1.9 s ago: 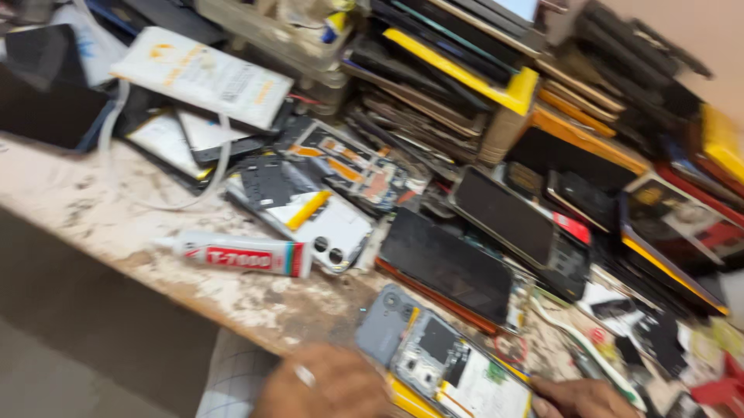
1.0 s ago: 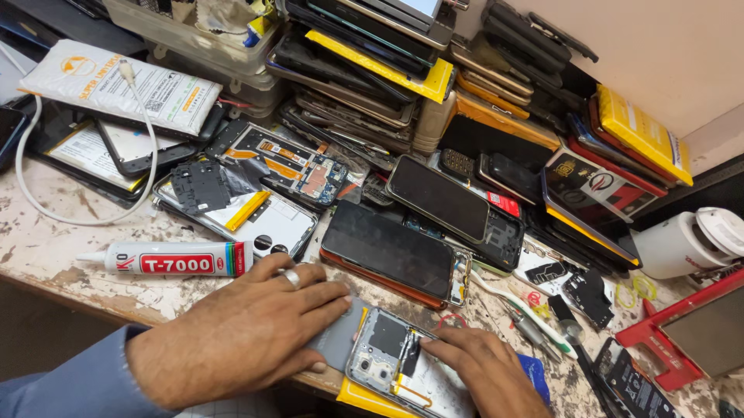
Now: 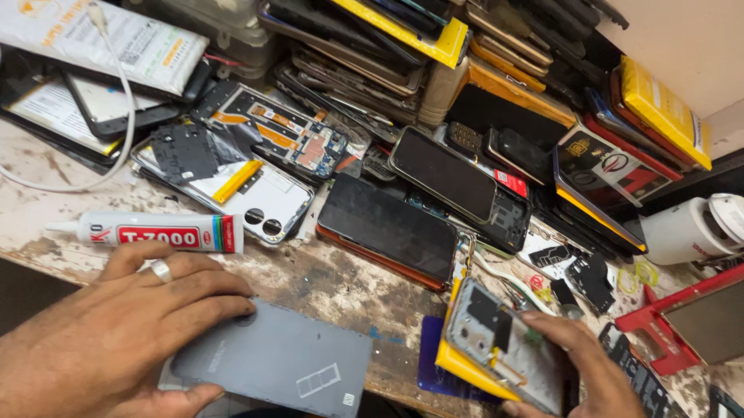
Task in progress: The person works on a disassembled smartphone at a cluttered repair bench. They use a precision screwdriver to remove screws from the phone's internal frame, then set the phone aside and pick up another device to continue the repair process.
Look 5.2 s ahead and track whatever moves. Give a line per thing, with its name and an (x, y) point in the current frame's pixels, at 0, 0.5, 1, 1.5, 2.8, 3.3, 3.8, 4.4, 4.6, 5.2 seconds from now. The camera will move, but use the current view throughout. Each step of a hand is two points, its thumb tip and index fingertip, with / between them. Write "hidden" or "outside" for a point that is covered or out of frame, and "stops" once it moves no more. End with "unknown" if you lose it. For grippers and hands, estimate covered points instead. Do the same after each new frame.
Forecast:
opened smartphone with exposed battery: (508, 347) (590, 344) (404, 358) (396, 349) (400, 354) stops
grey phone back cover: (277, 356) (378, 371) hidden hidden hidden hidden hidden hidden hidden hidden
flat yellow packet: (486, 358) (562, 356) (390, 385) (397, 371) stops
silver precision screwdriver: (534, 318) (534, 318) (534, 318) (539, 323) (487, 366) (477, 364) (474, 366) (473, 368) stops
left hand: (210, 392)/(243, 306) (333, 398)/(356, 318) (302, 352)/(331, 278) (298, 347)/(336, 298) (386, 342)/(398, 317) (386, 343)/(389, 329) (387, 347)/(390, 329) (382, 349)/(390, 332) (382, 349)/(390, 334) (378, 348)/(387, 337)
right hand: (510, 399)/(531, 321) (590, 409)/(617, 312) (419, 398)/(427, 333) (536, 333)/(549, 320) (497, 367)/(510, 347) (488, 368)/(501, 350) (487, 372)/(502, 355) (485, 372)/(497, 358) (484, 371)/(496, 356) (478, 382)/(488, 364)

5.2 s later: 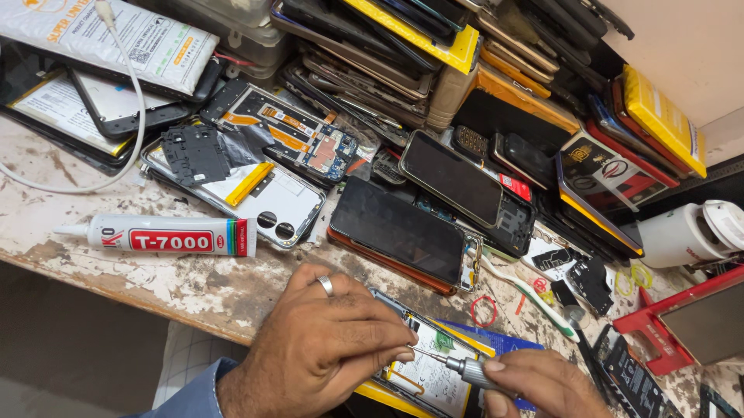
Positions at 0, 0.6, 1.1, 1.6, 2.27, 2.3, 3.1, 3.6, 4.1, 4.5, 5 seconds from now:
silver precision screwdriver: (478, 373) (473, 381) (472, 382) (472, 379) (471, 379) (471, 379) (449, 336) (444, 331) (430, 327) (433, 330) (433, 321)
left hand: (397, 356)/(407, 345) (401, 365)/(402, 351) (400, 366)/(400, 352) (399, 362)/(399, 350) (397, 363)/(398, 349) (396, 363)/(398, 349) (382, 399)/(376, 358) (380, 395)/(372, 357) (374, 392)/(369, 366) stops
right hand: (486, 385)/(497, 367) (479, 389)/(486, 383) (479, 395)/(486, 385) (479, 400)/(484, 386) (479, 407)/(482, 390) (479, 407)/(481, 389) (466, 358)/(446, 337) (464, 355)/(434, 338) (439, 359)/(420, 318) (443, 357)/(451, 322) (437, 347)/(451, 323)

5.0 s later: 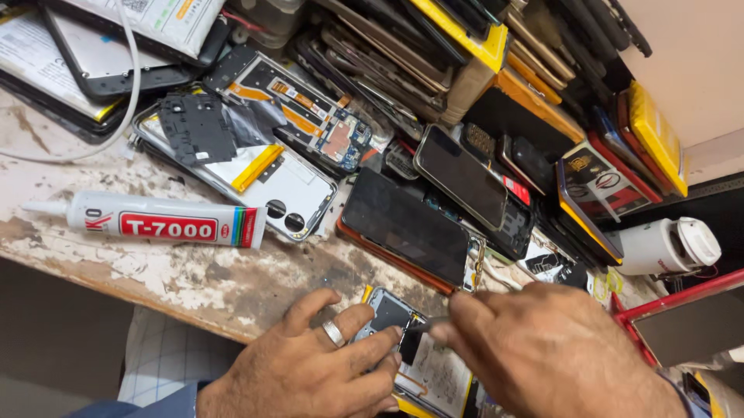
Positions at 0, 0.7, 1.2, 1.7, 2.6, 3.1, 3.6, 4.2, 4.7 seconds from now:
opened smartphone with exposed battery: (421, 358) (419, 355) (421, 353) (409, 353) (413, 356) (413, 356) (415, 352) (415, 348) (417, 342)
silver precision screwdriver: (444, 326) (442, 332) (478, 320) (428, 277) (442, 319) (442, 323) (454, 302) (436, 302) (446, 323)
left hand: (385, 398)/(377, 367) (381, 384)/(380, 367) (382, 392)/(385, 367) (356, 367)/(355, 342) (378, 319)/(376, 304) (377, 320)/(375, 303) (382, 360)/(374, 328) (381, 364)/(372, 332) (384, 318)/(377, 304)
right hand: (449, 354)/(462, 329) (439, 343)/(431, 315) (483, 322)/(484, 309) (417, 290)/(416, 273) (446, 323)/(450, 313) (439, 329)/(445, 323) (457, 317)/(452, 302) (437, 318)/(429, 301) (445, 340)/(450, 334)

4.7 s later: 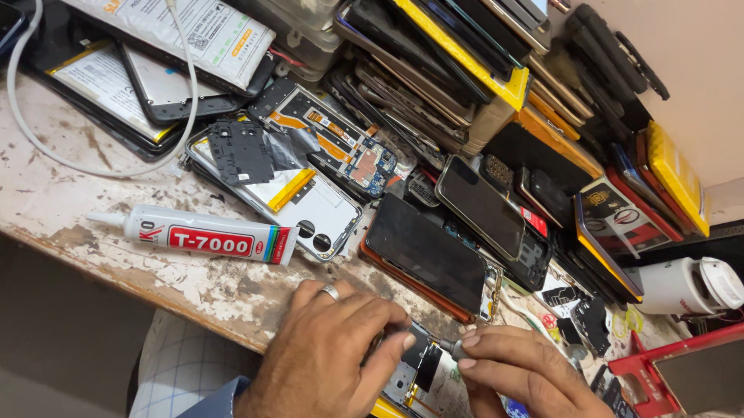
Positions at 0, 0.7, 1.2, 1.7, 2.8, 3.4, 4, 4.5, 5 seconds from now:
silver precision screwdriver: (464, 352) (460, 359) hidden hidden (455, 335) (447, 328) (452, 326) stops
left hand: (403, 343)/(396, 329) (385, 341)/(382, 329) (376, 304)/(378, 281) (383, 325)/(390, 287) (392, 398)/(390, 363) (392, 399)/(391, 363) (402, 401)/(396, 348) stops

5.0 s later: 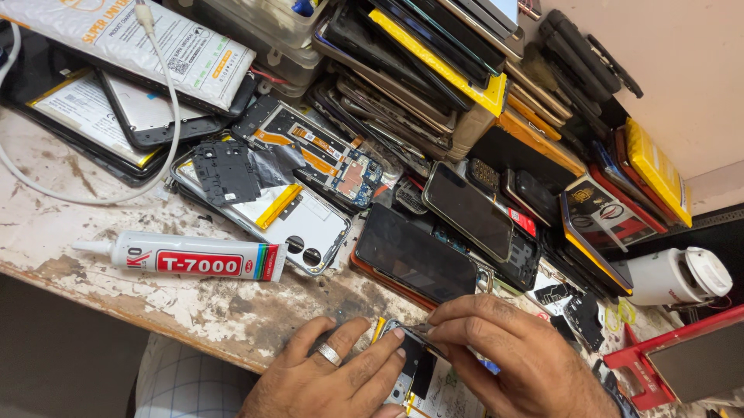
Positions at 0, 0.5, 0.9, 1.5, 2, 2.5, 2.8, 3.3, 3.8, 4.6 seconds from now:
right hand: (449, 354)/(437, 335) (432, 358)/(429, 329) (430, 356)/(438, 324) (437, 355)/(424, 325) (435, 351)/(433, 329) (426, 350)/(413, 322) (409, 331)/(410, 307) (426, 343)/(415, 317) (430, 339)/(426, 314) (421, 332)/(419, 306)

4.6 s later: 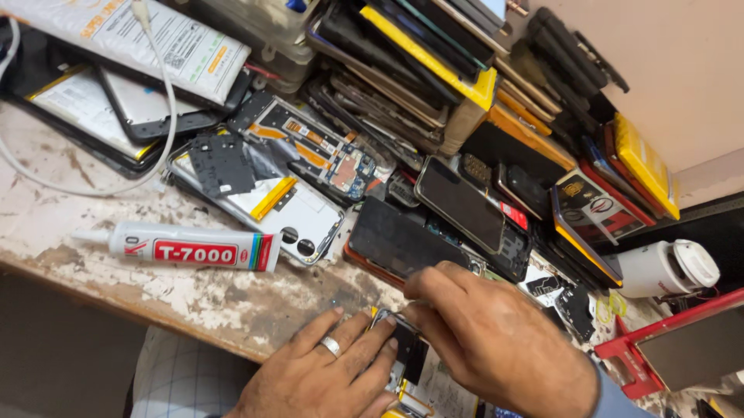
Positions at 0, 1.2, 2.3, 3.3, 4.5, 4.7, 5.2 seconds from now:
opened smartphone with exposed battery: (422, 374) (415, 374) (415, 374) (424, 383) (447, 384) stops
silver precision screwdriver: (428, 311) (441, 345) (442, 362) (532, 378) outside outside outside
left hand: (391, 398)/(382, 347) (359, 323)/(369, 298) (364, 326)/(374, 324) (376, 412)/(390, 315) (353, 411)/(378, 390) outside/(382, 392) (358, 416)/(377, 390)
right hand: (411, 316)/(410, 292) (425, 375)/(435, 364) (436, 393)/(448, 379) (523, 388)/(562, 386) outside/(495, 417) outside/(490, 417) outside

